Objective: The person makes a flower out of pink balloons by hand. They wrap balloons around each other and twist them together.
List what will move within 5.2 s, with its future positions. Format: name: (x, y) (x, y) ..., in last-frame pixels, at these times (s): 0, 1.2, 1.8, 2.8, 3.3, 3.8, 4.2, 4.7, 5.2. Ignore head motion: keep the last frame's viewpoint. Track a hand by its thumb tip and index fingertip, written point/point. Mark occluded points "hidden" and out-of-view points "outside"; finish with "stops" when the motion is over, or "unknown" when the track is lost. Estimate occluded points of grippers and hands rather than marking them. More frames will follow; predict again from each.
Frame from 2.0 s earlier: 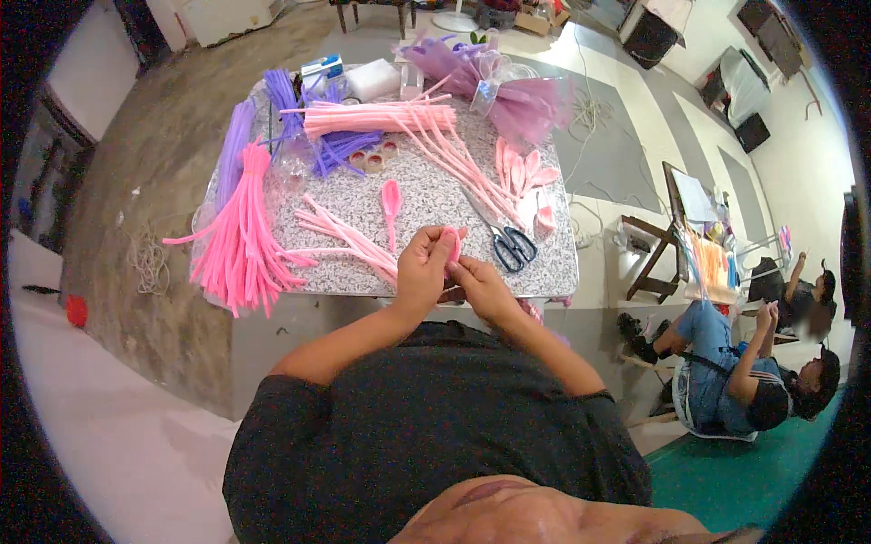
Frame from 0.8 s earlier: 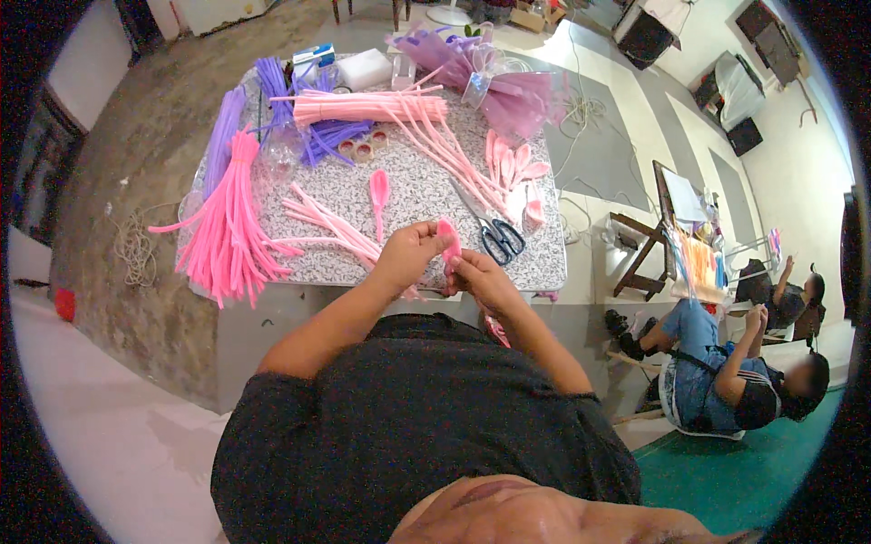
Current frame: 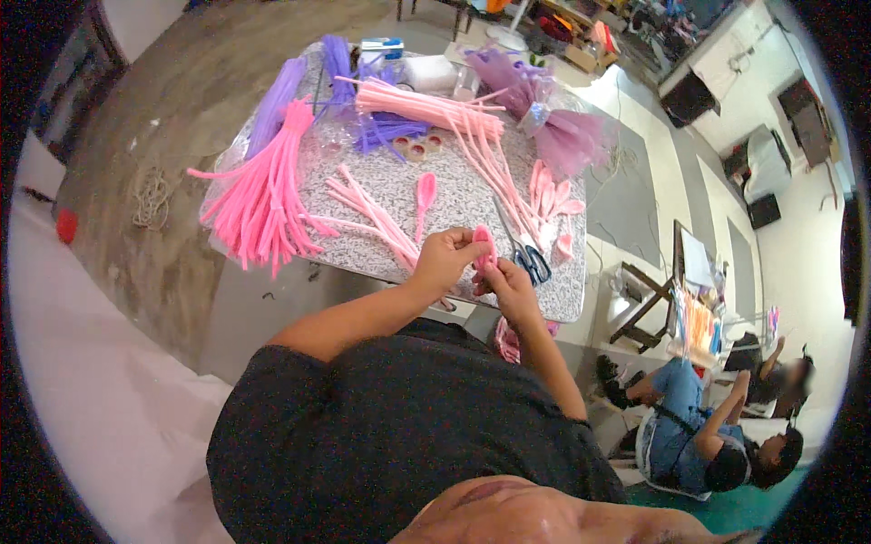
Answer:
bunch of short bent pink pipe cleaners: (485, 248) (482, 236) (482, 236) (482, 236) (475, 236) (469, 234) (500, 228) (484, 222) (488, 230)
long pink pipe cleaner: hidden hidden hidden (582, 212) (541, 224) (523, 213) (498, 200) (550, 208) (650, 301)
left hand: (489, 246)/(489, 245) (276, 158)/(262, 136) (284, 171)/(286, 151) (411, 176)/(414, 157) (481, 226)/(467, 216) (477, 221)/(472, 211) (504, 219)/(508, 217) (478, 211)/(484, 205) (459, 206)/(473, 184)
right hand: (488, 264)/(478, 273) (490, 214)/(505, 197) (307, 216)/(308, 212) (576, 259)/(584, 238) (555, 261)/(553, 253) (535, 248)/(533, 245) (513, 267)/(515, 256) (556, 236)/(549, 230) (613, 281)/(615, 278)

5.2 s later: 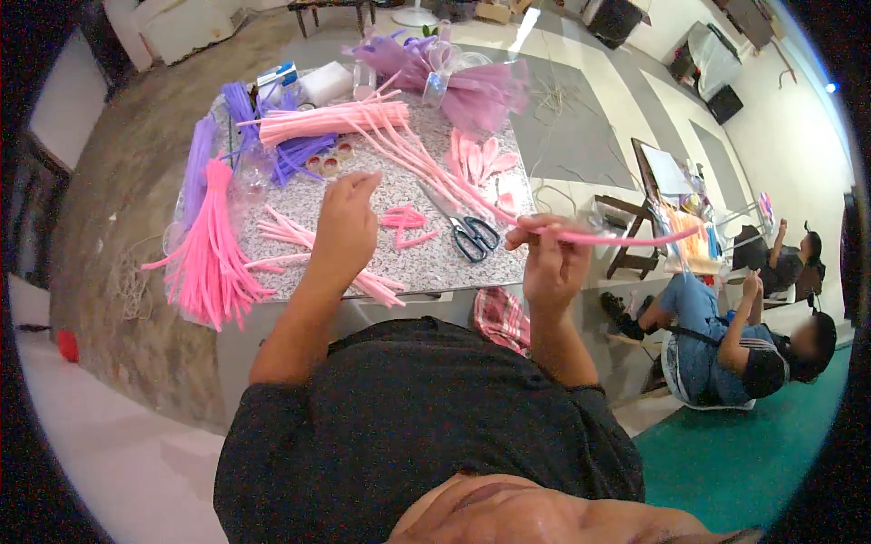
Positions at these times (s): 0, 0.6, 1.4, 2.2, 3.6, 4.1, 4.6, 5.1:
long pink pipe cleaner: (599, 239) (465, 255) (433, 294) (431, 272) (418, 262) (414, 263) (407, 265) (381, 245)
left hand: (374, 207)/(381, 180) (367, 210)/(386, 205) (381, 219)/(395, 215) (391, 216)/(408, 206) (410, 233)/(419, 227) (408, 237)/(418, 227) (397, 230)/(410, 226) (345, 206)/(349, 197)
right hand: (549, 231)/(549, 227) (446, 266)/(438, 262) (430, 276)/(423, 285) (439, 281)/(426, 273) (428, 267)/(422, 278) (425, 268)/(421, 281) (416, 274)/(415, 285) (416, 284)/(414, 283)

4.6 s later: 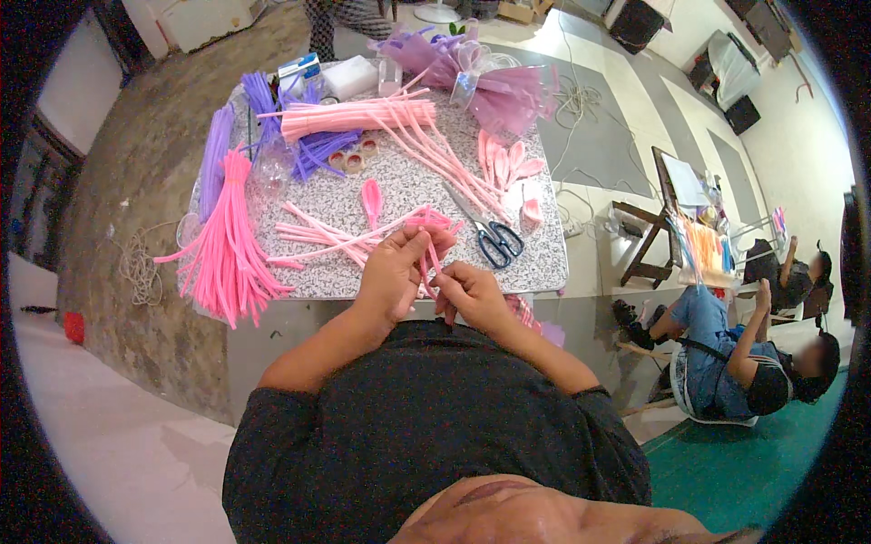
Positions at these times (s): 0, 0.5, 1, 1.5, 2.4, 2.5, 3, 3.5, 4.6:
long pink pipe cleaner: (431, 269) (407, 248) (442, 290) (453, 292) (453, 295) (444, 285) (414, 251) (414, 253) (417, 273)
left hand: (423, 233)/(436, 229) (372, 207)/(376, 197) (424, 232)/(431, 228) (434, 241)/(439, 235) (439, 243)/(442, 235) (427, 234)/(428, 223) (384, 214)/(391, 198) (395, 224)/(412, 231) (375, 221)/(393, 239)
right hand: (440, 278)/(438, 289) (440, 289)/(437, 287) (453, 258)/(429, 266) (452, 252)/(426, 270) (449, 259)/(434, 275) (443, 262)/(431, 279) (435, 271)/(424, 285) (431, 272)/(420, 287) (433, 285)/(422, 279)

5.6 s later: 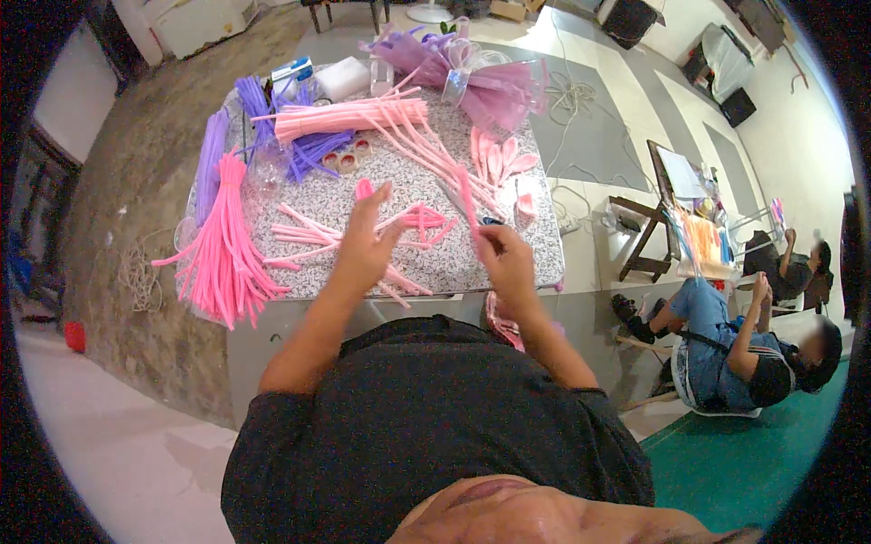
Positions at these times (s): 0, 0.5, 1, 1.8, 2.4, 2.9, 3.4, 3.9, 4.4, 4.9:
bunch of short bent pink pipe cleaners: (426, 223) (426, 223) (418, 216) (439, 215) (436, 239) (432, 249) (423, 260) (420, 259) (422, 261) (427, 258)
left hand: (399, 223)/(389, 190) (399, 242)/(398, 225) (404, 225)/(400, 216) (437, 213)/(434, 205) (440, 216)/(445, 218) (440, 251)/(441, 248) (434, 248)/(437, 250) (430, 245)/(432, 248) (427, 244)/(431, 243) (422, 238)/(428, 239)
right hand: (478, 242)/(480, 237) (453, 244)/(451, 238) (447, 242)/(448, 233) (506, 251)/(510, 240) (501, 229)/(500, 216) (477, 221)/(474, 224) (441, 247)/(437, 241) (439, 252)/(443, 251) (434, 253)/(437, 255) (429, 256)/(422, 265)

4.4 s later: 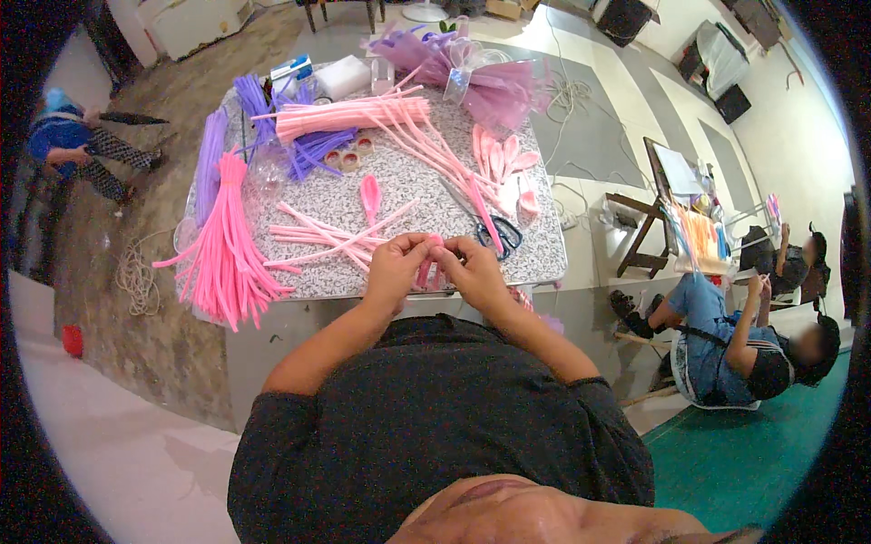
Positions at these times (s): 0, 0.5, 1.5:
right hand: (439, 250)/(443, 253) (435, 254)/(427, 263) (449, 245)/(443, 254)

